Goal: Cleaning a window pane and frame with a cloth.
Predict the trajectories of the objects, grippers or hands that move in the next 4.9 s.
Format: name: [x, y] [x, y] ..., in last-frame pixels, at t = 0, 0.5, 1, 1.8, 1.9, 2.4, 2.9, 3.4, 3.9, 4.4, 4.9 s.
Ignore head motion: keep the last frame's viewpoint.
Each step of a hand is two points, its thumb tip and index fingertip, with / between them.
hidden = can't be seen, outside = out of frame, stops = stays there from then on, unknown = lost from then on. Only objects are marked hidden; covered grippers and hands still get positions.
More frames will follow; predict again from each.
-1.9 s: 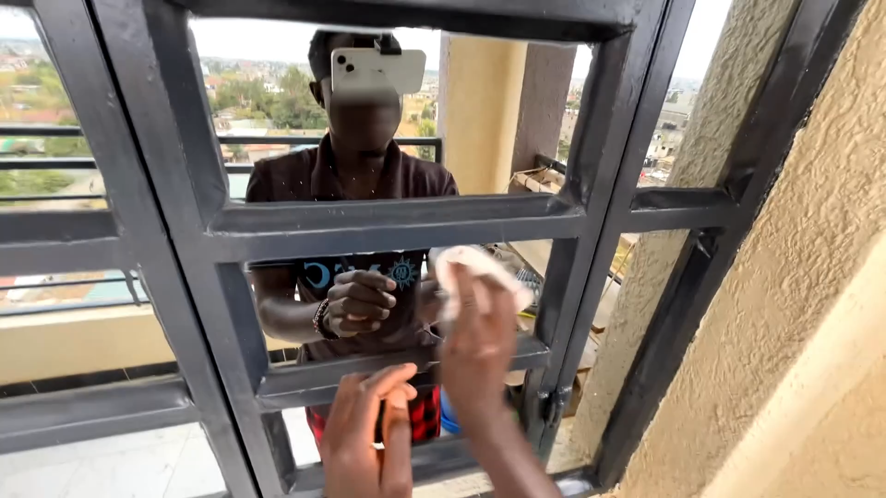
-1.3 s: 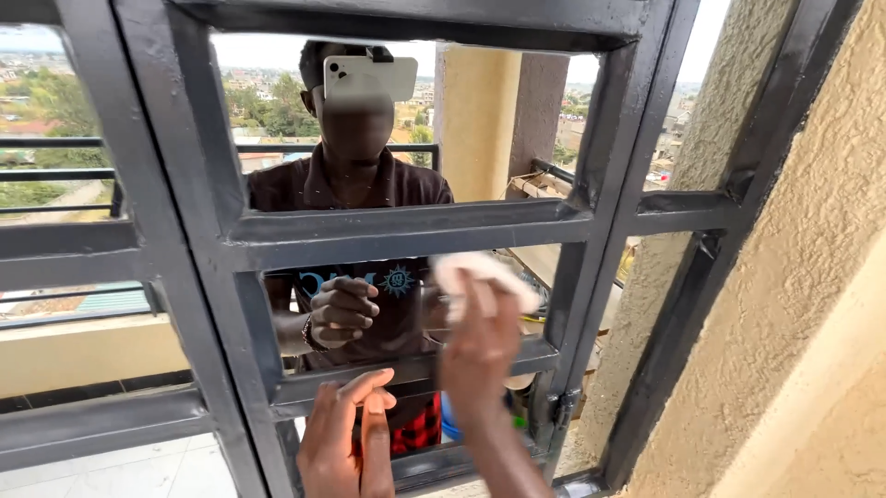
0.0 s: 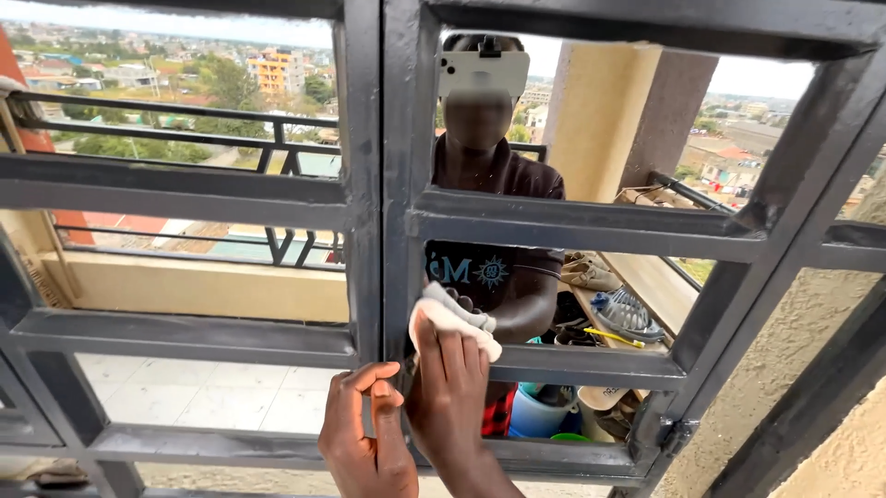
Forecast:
white cleaning cloth: [454, 328] [491, 338] [458, 346] [583, 349] [495, 353] [574, 362] [504, 407] [494, 410] [471, 406] [612, 426] [603, 457]
left hand: [375, 383]/[390, 367] [386, 392]/[399, 375] [407, 403]/[421, 385] [439, 405]/[454, 386] [473, 397]/[483, 384] [491, 419]/[496, 402] [437, 446]/[444, 429] [421, 441]/[423, 421] [422, 437]/[427, 421] [519, 448]/[522, 431] [522, 462]/[528, 451]
right hand: [426, 356]/[425, 312] [444, 362]/[446, 339] [433, 376]/[430, 344] [561, 363]/[546, 347] [504, 382]/[486, 358] [551, 388]/[543, 371] [481, 424]/[500, 400] [472, 428]/[476, 394] [455, 425]/[462, 393] [596, 429]/[599, 404] [581, 459]/[605, 450]

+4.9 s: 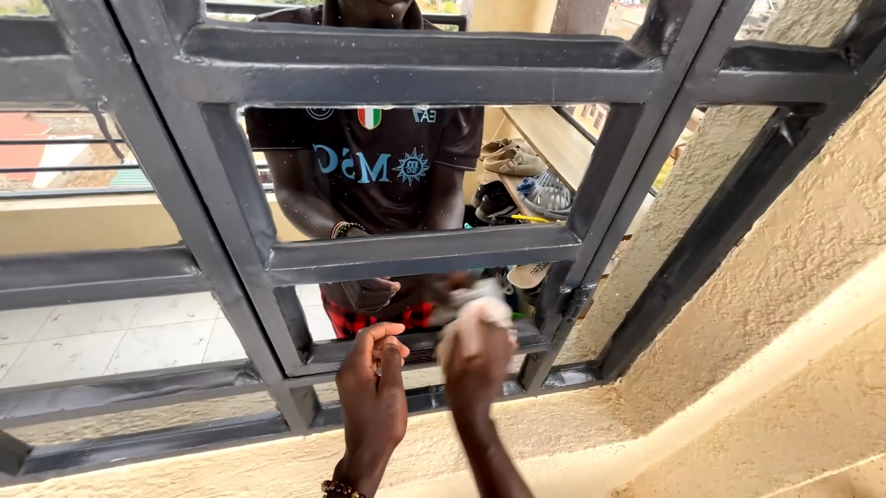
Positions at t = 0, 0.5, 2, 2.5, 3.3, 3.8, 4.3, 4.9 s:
white cleaning cloth: [479, 322] [484, 332] [443, 232] [532, 215] [289, 32] outside outside [314, 25]
left hand: [392, 340]/[400, 329] [378, 358]/[382, 346] [324, 279]/[326, 247] [412, 278]/[420, 244] [236, 165]/[231, 127] [196, 201]/[199, 164] [238, 157]/[235, 116] [228, 169]/[238, 141]
right hand: [460, 328]/[481, 315] [455, 348]/[462, 331] [403, 250]/[414, 225] [510, 235]/[517, 214] [254, 95]/[207, 16] [384, 83]/[308, 10] [314, 77]/[256, 40] [335, 81]/[289, 50]

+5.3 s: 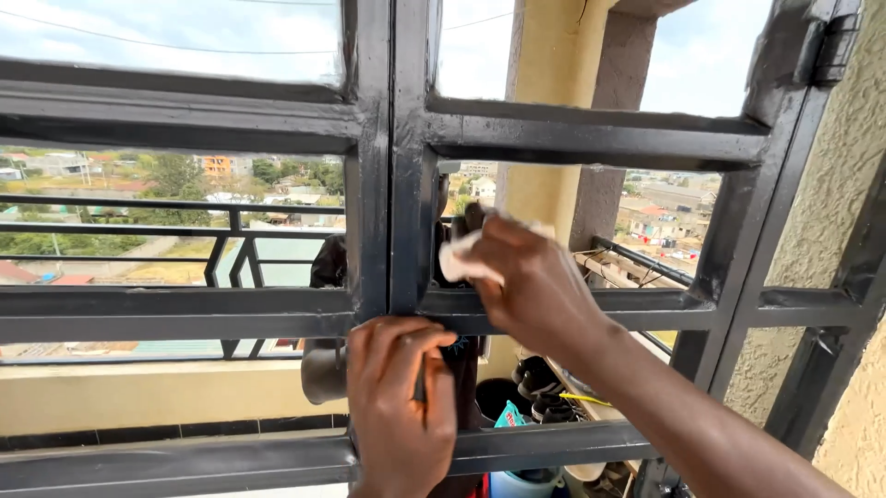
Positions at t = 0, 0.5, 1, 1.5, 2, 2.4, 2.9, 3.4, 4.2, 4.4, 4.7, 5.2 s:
white cleaning cloth: [487, 252] [503, 191] [555, 222] [492, 192] [498, 184] [584, 193] [628, 209] [636, 263] [663, 240] [663, 249] [660, 256] [543, 274]
left hand: [432, 358]/[444, 339] [425, 351]/[436, 327] [417, 334]/[420, 301] [429, 313]/[435, 285] [413, 310]/[423, 286] [413, 324]/[424, 304] [469, 325]/[482, 309] [493, 340]/[498, 330] [525, 363]/[517, 338] [542, 370]/[532, 343] [512, 348]/[528, 334] [453, 336]/[458, 324]
right hand: [490, 270]/[465, 256] [493, 216]/[471, 186] [553, 198]/[556, 181] [467, 197]/[460, 169] [473, 185]/[466, 164] [564, 191]/[559, 168] [606, 205]/[608, 185] [663, 228]/[676, 225] [698, 213]/[702, 200] [697, 215]/[699, 204] [633, 248]/[628, 237] [518, 298]/[502, 284]

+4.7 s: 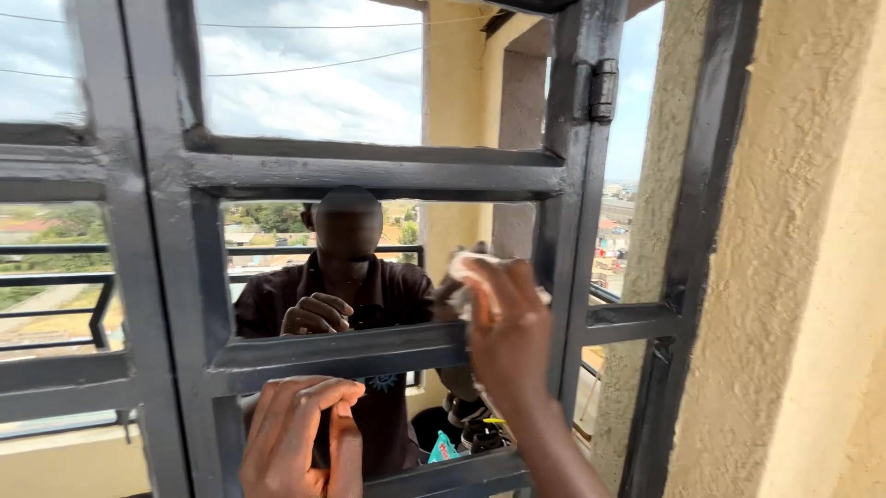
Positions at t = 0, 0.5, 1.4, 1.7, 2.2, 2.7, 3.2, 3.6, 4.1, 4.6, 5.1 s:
white cleaning cloth: [491, 288] [371, 318] [375, 292] [373, 299] [361, 332] [381, 339] [476, 327] [409, 323] [360, 327] [352, 159] [170, 2]
left hand: [338, 409]/[352, 392] [247, 409]/[249, 395] [345, 369]/[334, 315] [343, 380]/[329, 324] [389, 347]/[348, 324] [377, 370]/[386, 330] [467, 351]/[486, 327] [406, 352]/[416, 321] [335, 316]/[315, 303] [94, 118]/[58, 40] [13, 135]/[24, 38]
right hand: [465, 281]/[457, 270] [344, 348]/[320, 336] [357, 356]/[334, 290] [357, 356]/[339, 289] [412, 375]/[400, 312] [457, 371]/[442, 352] [511, 390]/[495, 367] [461, 351]/[467, 315] [380, 291]/[394, 265] [350, 149]/[370, 120] [155, 70]/[103, 21]

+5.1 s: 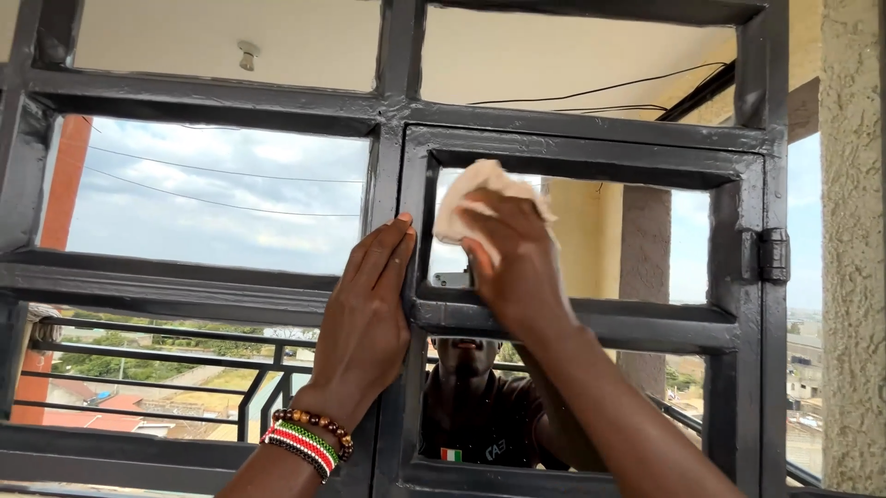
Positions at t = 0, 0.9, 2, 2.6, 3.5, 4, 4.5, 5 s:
white cleaning cloth: [485, 205] [460, 210] [485, 208] [552, 231] [468, 276] [505, 276] [537, 287] [613, 270]
left hand: [386, 284]/[411, 231] [387, 290]/[399, 244] [404, 288]/[418, 252] [431, 293]/[438, 261] [429, 282]/[417, 241] [473, 292]/[451, 255] [500, 296]/[476, 255] [483, 299]/[463, 259]
right hand: [464, 243]/[446, 218] [454, 227]/[439, 193] [472, 221]/[455, 188] [521, 227]/[522, 201] [456, 226]/[465, 229] [506, 224]/[508, 227] [534, 249]/[532, 253] [602, 228]/[605, 235]

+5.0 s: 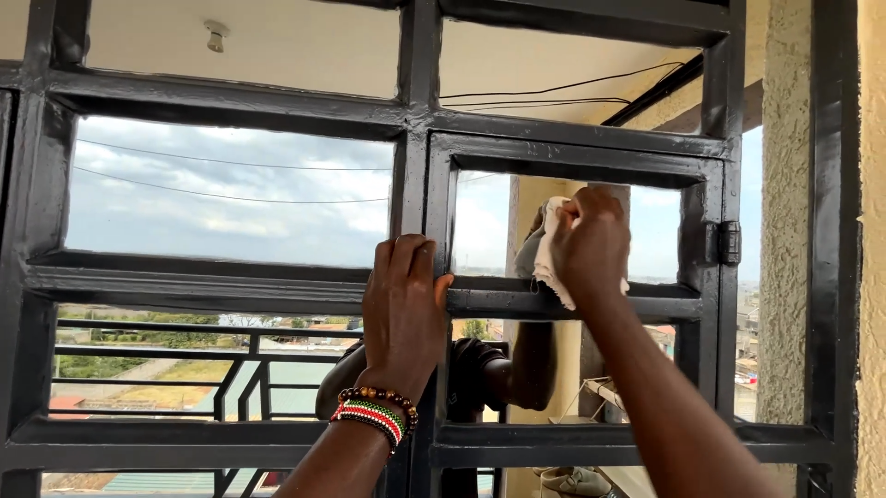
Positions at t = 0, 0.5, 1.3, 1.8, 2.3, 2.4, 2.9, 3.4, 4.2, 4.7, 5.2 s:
white cleaning cloth: [565, 252] [655, 226] [444, 248] [419, 210] [414, 194] [298, 202] [273, 198] [245, 236] [208, 281] [214, 394] outside
left hand: [450, 282]/[431, 246] [447, 274]/[434, 242] [334, 342]/[342, 292] [225, 268]/[234, 245] [180, 285]/[192, 250] [187, 286]/[198, 259] [215, 284]/[216, 269] [253, 243]/[233, 213] [184, 219]/[198, 233] [218, 314]/[241, 334] outside
right hand: [556, 214]/[559, 220] [653, 224]/[655, 204] [418, 224]/[426, 229] [394, 190]/[400, 183] [394, 149]/[404, 147] [265, 193]/[266, 160] [244, 202]/[225, 170] [288, 247]/[262, 180] [317, 235]/[296, 223] [214, 355]/[219, 310] outside

